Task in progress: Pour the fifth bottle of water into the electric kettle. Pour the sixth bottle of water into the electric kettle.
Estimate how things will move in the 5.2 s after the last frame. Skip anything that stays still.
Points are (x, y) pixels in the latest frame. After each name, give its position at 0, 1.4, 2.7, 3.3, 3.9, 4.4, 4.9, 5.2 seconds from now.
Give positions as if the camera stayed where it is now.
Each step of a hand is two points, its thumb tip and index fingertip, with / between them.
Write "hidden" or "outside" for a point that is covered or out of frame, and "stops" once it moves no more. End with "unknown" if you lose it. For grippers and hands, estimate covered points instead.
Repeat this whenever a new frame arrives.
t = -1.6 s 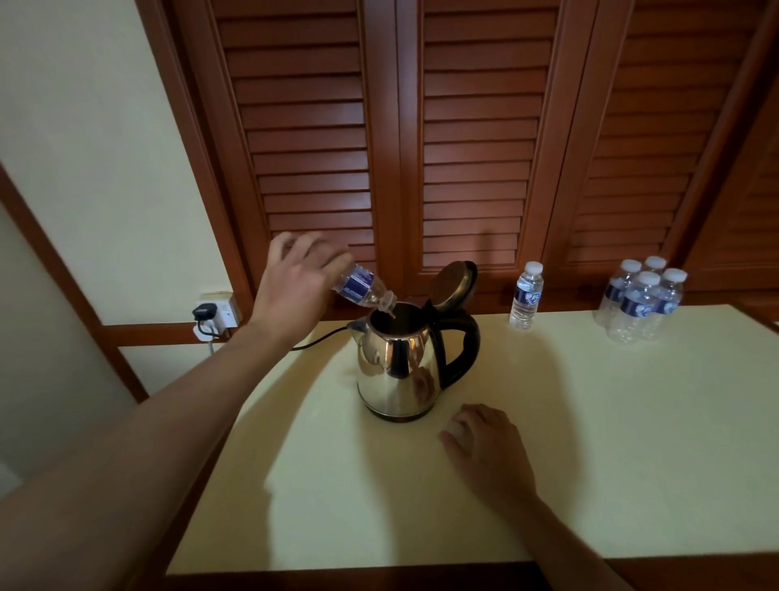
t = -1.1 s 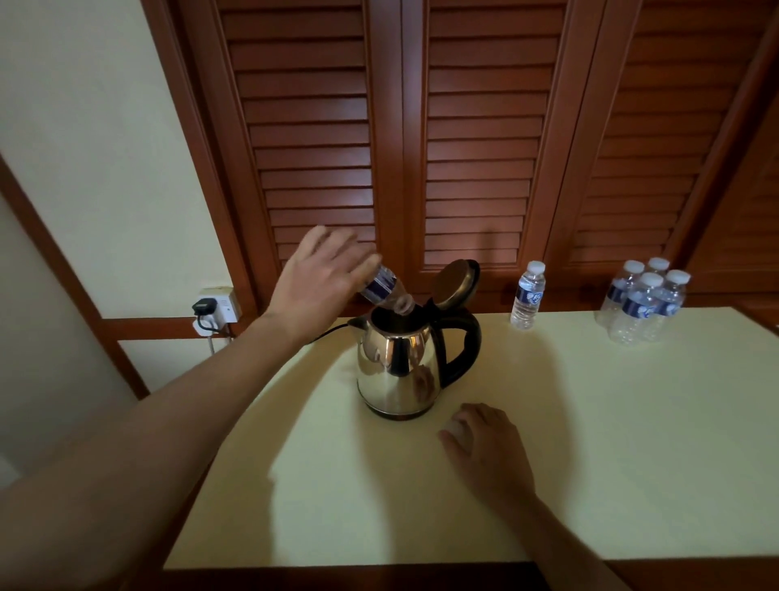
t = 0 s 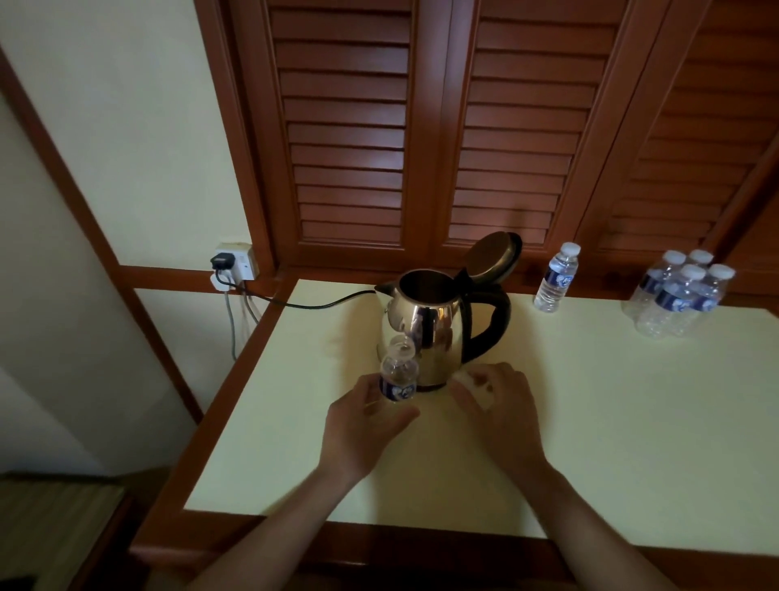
small plastic water bottle with blue label: (397, 381) (403, 389) (665, 358) (727, 330) (720, 318) stops
small plastic water bottle with blue label: (556, 279) (556, 279) (556, 279) (556, 279) (556, 279) (556, 279) (555, 282) (570, 300)
white bottle cap: (461, 381) hidden (687, 325) (752, 301) (743, 290) stops
white bottle cap: (570, 249) (570, 249) (570, 249) (570, 249) (570, 249) (570, 249) (568, 250) (587, 269)
left hand: (416, 412)/(394, 389) (417, 416)/(396, 398) (608, 388)/(572, 337) (604, 368)/(559, 332) (603, 368)/(560, 333) (604, 363)/(553, 332) (595, 359)/(551, 330) (596, 356)/(551, 321)
right hand: (456, 382)/(466, 380) (382, 334)/(415, 341) (648, 377)/(680, 361) (711, 337)/(743, 331) (707, 328)/(732, 323) (632, 323)/(645, 316) (560, 251)/(565, 252) (575, 272)/(579, 268)

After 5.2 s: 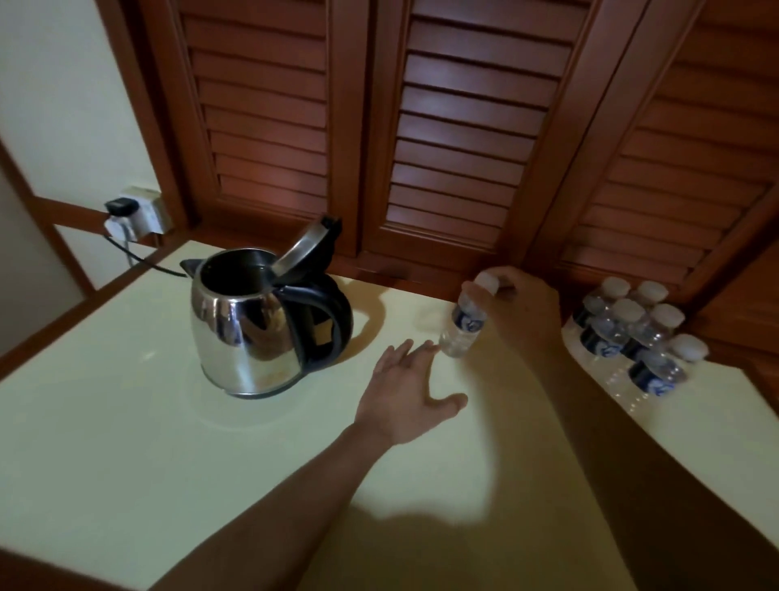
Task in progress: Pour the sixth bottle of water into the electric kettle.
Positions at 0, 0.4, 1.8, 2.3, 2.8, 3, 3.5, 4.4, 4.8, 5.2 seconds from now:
small plastic water bottle with blue label: (467, 318) (403, 384) (198, 394) (198, 390) (191, 375) (181, 364) (154, 254) (182, 234) (182, 230) (184, 226)
white bottle cap: (486, 283) (401, 341) (121, 345) (195, 371) (294, 418) stops
left hand: (467, 394)/(437, 339) (414, 416)/(398, 371) (158, 428)/(164, 377) (162, 426)/(165, 368) (167, 411)/(155, 360) (165, 396)/(141, 349) (139, 288)/(122, 234) (139, 249)/(144, 197) (136, 243)/(142, 191) (139, 237)/(147, 186)
right hand: (466, 284)/(478, 280) (375, 351)/(394, 334) (75, 343)/(136, 359) (175, 383)/(192, 356) (274, 425)/(302, 409) stops

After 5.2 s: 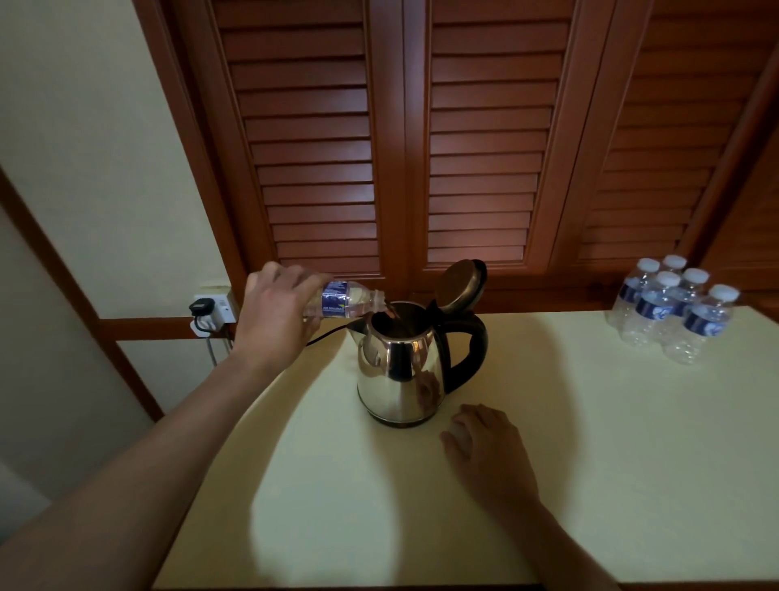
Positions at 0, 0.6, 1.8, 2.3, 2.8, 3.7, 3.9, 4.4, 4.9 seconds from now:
small plastic water bottle with blue label: (338, 299) (337, 295) (371, 279) (344, 366) (371, 415) (378, 422) (378, 424) (374, 429) (509, 415)
white bottle cap: (459, 434) (459, 433) (458, 435) (458, 432) (441, 409) (368, 386) (368, 385) (441, 378) (514, 371)
left hand: (317, 314)/(324, 273) (315, 310)/(321, 268) (346, 262)/(370, 241) (370, 388)/(337, 354) (389, 442)/(370, 410) (391, 450)/(375, 420) (393, 452)/(375, 422) (389, 450)/(369, 429) (529, 461)/(507, 418)
right hand: (448, 439)/(454, 426) (447, 440)/(454, 427) (446, 440)/(453, 427) (449, 435)/(463, 432) (434, 416)/(439, 402) (372, 393)/(353, 375) (359, 398)/(366, 379) (335, 393)/(383, 392) (497, 434)/(527, 408)

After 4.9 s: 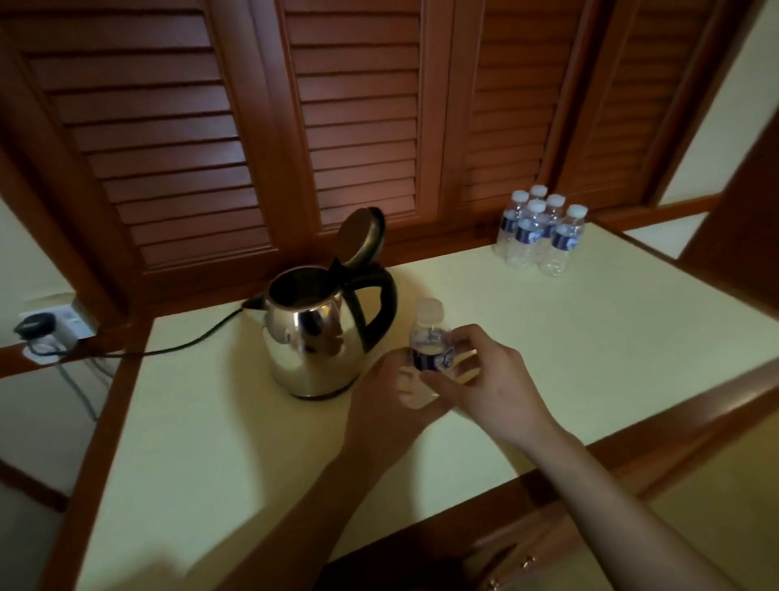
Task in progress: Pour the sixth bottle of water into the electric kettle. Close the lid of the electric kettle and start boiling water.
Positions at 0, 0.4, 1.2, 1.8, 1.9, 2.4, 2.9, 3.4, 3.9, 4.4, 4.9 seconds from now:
small plastic water bottle with blue label: (430, 355) (547, 289) (545, 250) stops
white bottle cap: (428, 311) (562, 254) (556, 221) stops
left hand: (455, 391)/(428, 358) (507, 340)/(468, 303) (515, 333)/(471, 305) (516, 333)/(472, 305) (515, 333)/(475, 307) (426, 347)/(403, 332) (310, 369)/(270, 343) (303, 372)/(265, 342) (301, 373)/(261, 342) (311, 342)/(271, 301) (320, 356)/(282, 322)
right hand: (423, 376)/(445, 344) (541, 302)/(561, 285) (546, 263)/(562, 256) (547, 277)/(561, 278) (537, 286)/(550, 286) (462, 296)/(467, 282) (368, 214)/(350, 217) (261, 282)/(274, 252) (262, 296)/(279, 267) (384, 248)/(373, 291) (380, 261)/(378, 298)

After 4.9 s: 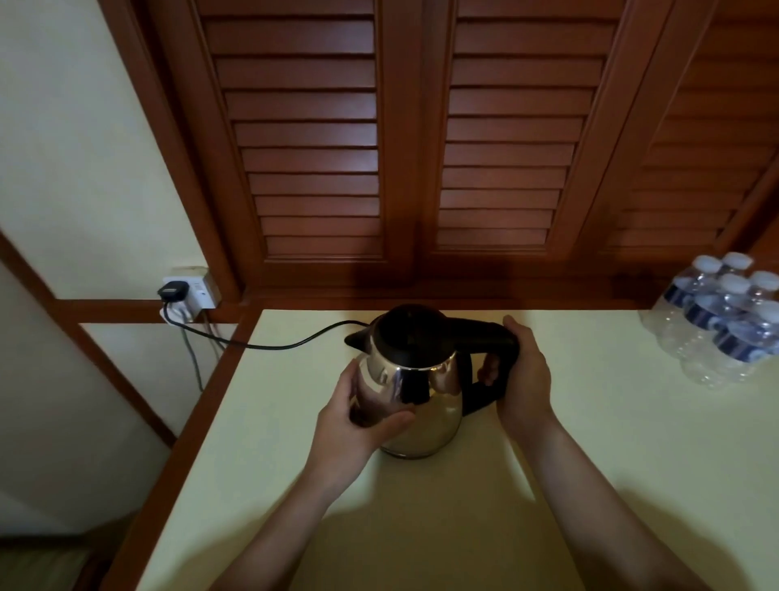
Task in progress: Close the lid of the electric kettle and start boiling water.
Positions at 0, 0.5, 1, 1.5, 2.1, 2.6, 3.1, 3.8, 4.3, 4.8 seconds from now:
steel electric kettle with hinged lid: (413, 388) (411, 388) (414, 377) (409, 312) (406, 311) (407, 304) (408, 314) (410, 346) stops
round black kettle base with cord: (387, 328) (387, 328) (387, 328) (387, 328) (387, 328) (387, 328) (387, 328) (415, 412) stops
left hand: (414, 421)/(379, 361) (413, 424)/(383, 362) (409, 409)/(390, 355) (403, 336)/(389, 295) (400, 332)/(378, 287) (412, 329)/(381, 278) (410, 341)/(380, 283) (420, 380)/(380, 316) (418, 383)/(366, 326) (415, 383)/(370, 330)
right hand: (506, 320)/(495, 367) (501, 327)/(495, 355) (511, 317)/(507, 342) (495, 263)/(494, 285) (482, 258)/(481, 276) (484, 256)/(481, 267) (482, 261)/(480, 278) (496, 287)/(489, 303) (486, 268)/(480, 296) (484, 273)/(484, 307)

